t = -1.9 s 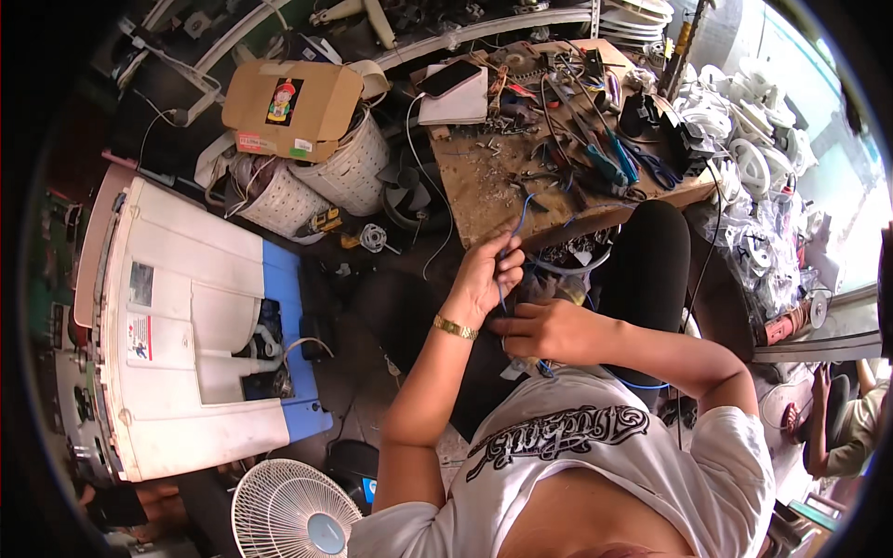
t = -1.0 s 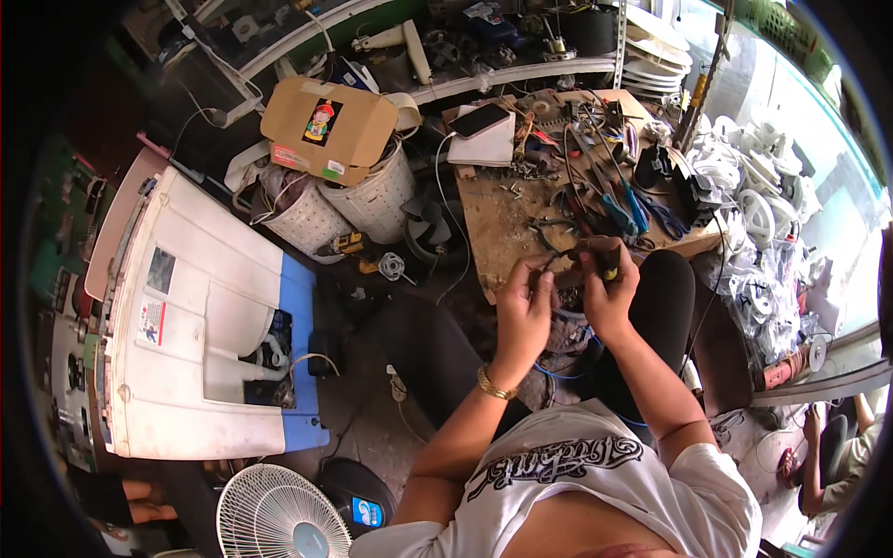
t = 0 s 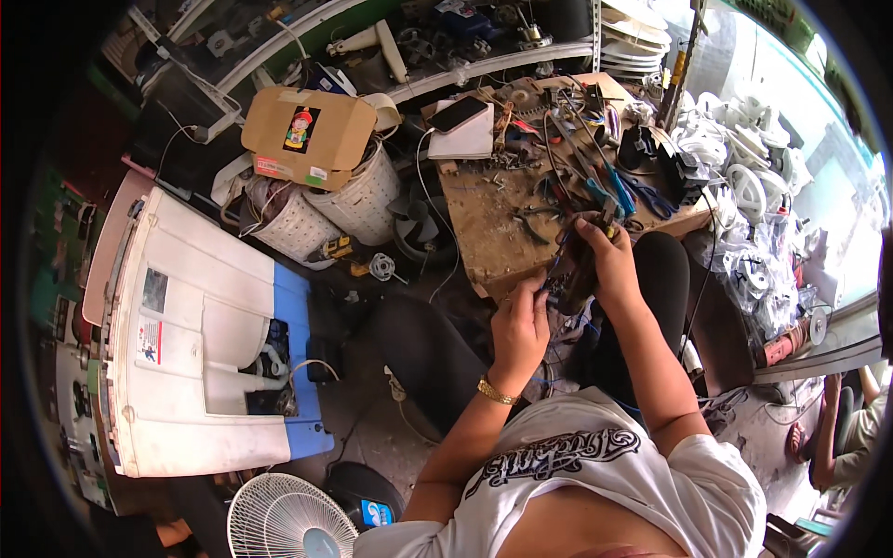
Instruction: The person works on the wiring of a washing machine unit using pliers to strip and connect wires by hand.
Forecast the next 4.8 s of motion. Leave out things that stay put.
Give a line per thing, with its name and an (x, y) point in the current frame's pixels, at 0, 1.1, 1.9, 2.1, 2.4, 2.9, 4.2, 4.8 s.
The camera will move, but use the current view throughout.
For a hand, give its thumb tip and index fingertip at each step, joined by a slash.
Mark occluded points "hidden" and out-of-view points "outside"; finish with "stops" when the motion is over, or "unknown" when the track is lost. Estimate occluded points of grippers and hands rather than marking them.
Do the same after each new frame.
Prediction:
blue electrical wire: (554, 262) (548, 256) (557, 303) (532, 278) (553, 274) (559, 276) (563, 278) (570, 302)
black and yellow utility knife: (586, 268) (588, 262) (576, 283) (606, 253) (589, 277) (580, 284) (604, 276) (602, 284)
left hand: (543, 291)/(541, 278) (538, 265)/(540, 265) (552, 309)/(548, 302) (535, 281)/(529, 280) (545, 277)/(538, 279) (550, 288)/(552, 287) (557, 288)/(554, 288) (558, 303)/(567, 313)
right hand: (578, 222)/(572, 227) (558, 256)/(558, 252) (569, 305)/(566, 297) (572, 283)/(565, 264) (563, 272)/(564, 265) (565, 268)/(565, 270) (573, 268)/(578, 272) (571, 290)/(581, 290)

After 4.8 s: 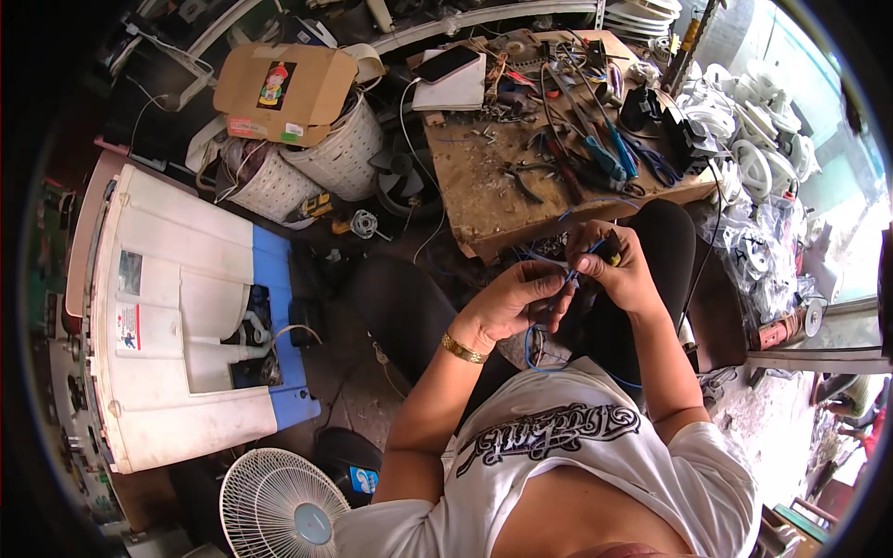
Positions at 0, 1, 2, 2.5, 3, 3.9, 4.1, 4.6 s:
blue electrical wire: (569, 276) (539, 261) (571, 232) (571, 252) (564, 246) (556, 264) (556, 270) (560, 274)
black and yellow utility knife: (607, 258) (601, 245) (609, 245) (594, 272) (605, 244) (571, 286) (574, 292) (577, 297)
left hand: (555, 276)/(565, 287) (528, 252)/(540, 256) (560, 248)/(567, 249) (559, 261)/(564, 252) (555, 271)/(561, 258) (540, 292)/(529, 291) (539, 297)/(530, 295) (542, 301)/(534, 300)
right hand: (572, 263)/(582, 263) (571, 230)/(585, 244) (593, 209)/(599, 221) (607, 203)/(603, 209) (594, 195)/(593, 207) (552, 288)/(542, 264) (555, 294)/(545, 271) (558, 291)/(553, 278)

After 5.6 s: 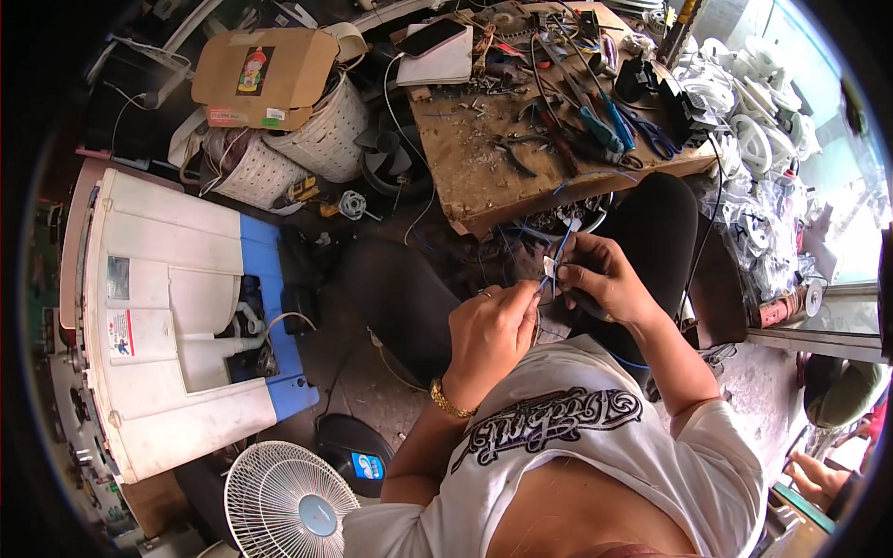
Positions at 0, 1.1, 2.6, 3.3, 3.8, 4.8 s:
blue electrical wire: (554, 265) (550, 245) (558, 232) (553, 211) (545, 213) (521, 220)
black and yellow utility knife: (582, 290) (614, 256) (606, 230) (613, 196) (581, 231) (558, 258)
left hand: (536, 299)/(535, 291) (524, 270)/(523, 258) (554, 250)/(556, 250) (540, 238)/(541, 236) (523, 245)/(524, 233) (512, 250)/(509, 244)
right hand: (559, 273)/(554, 265) (600, 210)/(592, 211) (573, 218)/(570, 219) (578, 180)/(585, 188) (573, 159)/(566, 168) (542, 250)/(536, 229)

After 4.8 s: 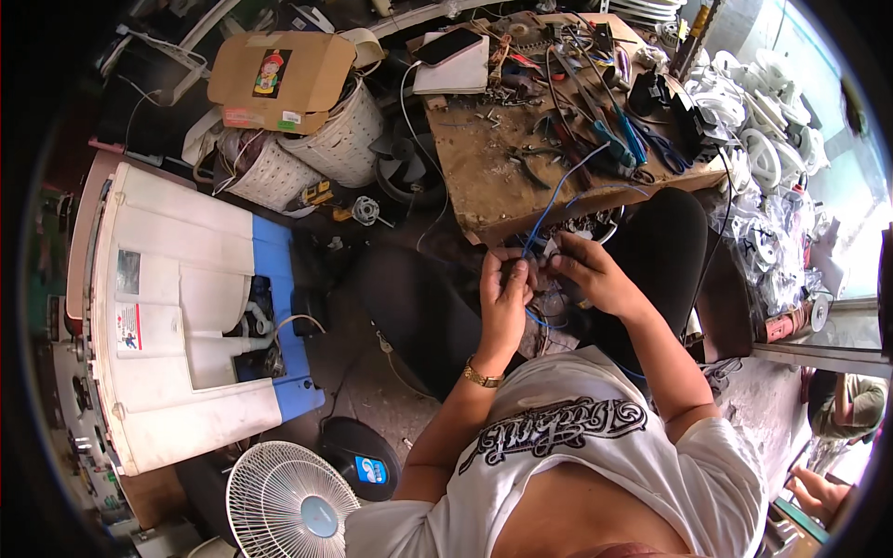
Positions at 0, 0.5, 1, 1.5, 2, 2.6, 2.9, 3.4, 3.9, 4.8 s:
blue electrical wire: (534, 234) (558, 254) (564, 274) (566, 281) (559, 274) (538, 268) (550, 272) (553, 284) (557, 283) (535, 253)
black and yellow utility knife: (569, 272) (572, 277) (592, 275) (607, 283) (611, 265) (570, 294) (566, 297) (583, 288) (605, 261) (631, 250)
left hand: (525, 263)/(522, 258) (539, 279)/(532, 283) (545, 299)/(539, 298) (538, 315)/(534, 316) (524, 320)/(521, 323) (517, 297)/(518, 306) (528, 299)/(532, 308) (534, 310)/(536, 315) (531, 324)/(534, 321) (500, 316)/(508, 318)
right hand: (554, 264)/(548, 242) (552, 279)/(543, 258) (575, 266)/(570, 256) (588, 256)/(582, 250) (603, 212)/(597, 207) (555, 295)/(545, 265) (545, 299)/(537, 281) (563, 275)/(561, 265) (589, 223)/(587, 219) (611, 192)/(605, 189)

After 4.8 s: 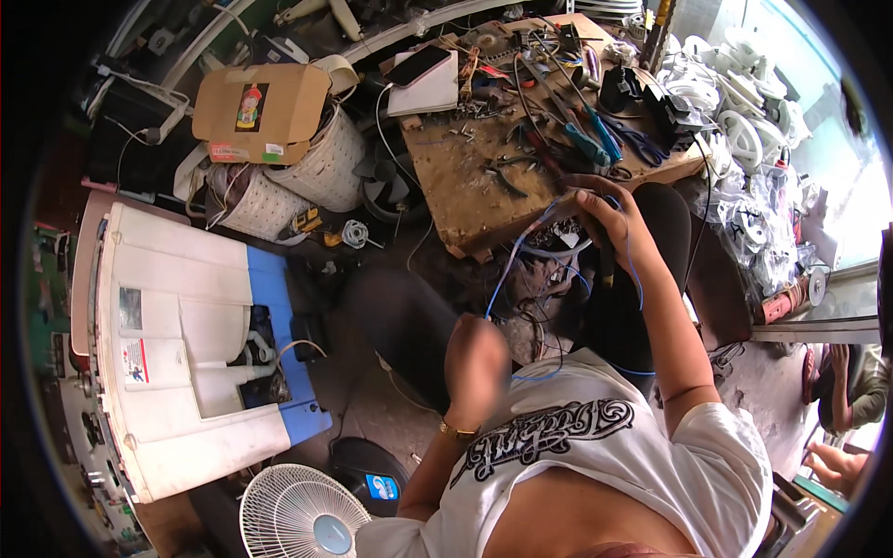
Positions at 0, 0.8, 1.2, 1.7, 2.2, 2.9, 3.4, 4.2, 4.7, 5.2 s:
blue electrical wire: (509, 262) (562, 251) (544, 256) (533, 254) (534, 291) (497, 271) (502, 239) (498, 240) (525, 272) (522, 285)
black and yellow utility knife: (604, 248) (597, 235) (592, 237) (614, 221) (591, 258) (657, 166) (658, 142) (559, 305) (549, 308) (543, 317)
left hand: (482, 327)/(490, 328) (533, 266)/(547, 268) (533, 269)/(530, 258) (530, 262)/(537, 263) (521, 256)/(527, 254) (433, 220)/(469, 208) (489, 251)/(496, 249) (494, 262)/(500, 259) (511, 298)/(513, 308) (507, 318)/(507, 327)
right hand: (577, 194)/(574, 192) (572, 249)/(562, 226) (560, 256)/(567, 233) (564, 250)/(560, 235) (564, 271)/(560, 254) (641, 162)/(645, 154) (643, 143)/(649, 139) (557, 262)/(532, 256) (523, 298)/(514, 290) (520, 304)/(514, 299)

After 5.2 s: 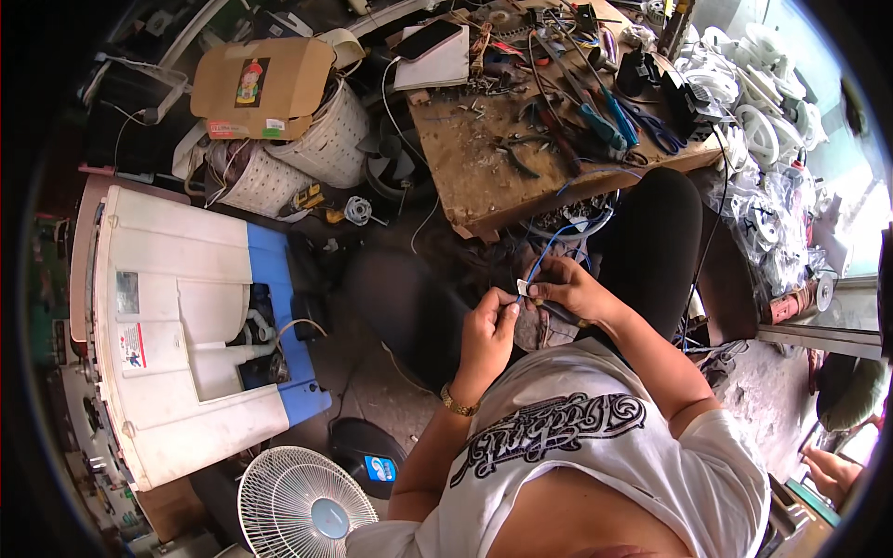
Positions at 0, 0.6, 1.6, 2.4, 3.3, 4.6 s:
blue electrical wire: (533, 271) (528, 289) (539, 236) (453, 260) (501, 182) (527, 203)
black and yellow utility knife: (554, 306) (567, 279) (597, 235) (586, 246) (648, 120) hidden
left hand: (516, 305)/(515, 313) (507, 332)/(508, 336) (531, 263)/(528, 237) (394, 207)/(399, 208) (491, 192)/(491, 199) (525, 219)/(526, 224)
right hand: (530, 291)/(524, 285) (548, 258)/(543, 254) (574, 206)/(564, 196) (569, 259)/(561, 234) (653, 143)/(653, 132) (665, 193)/(663, 187)

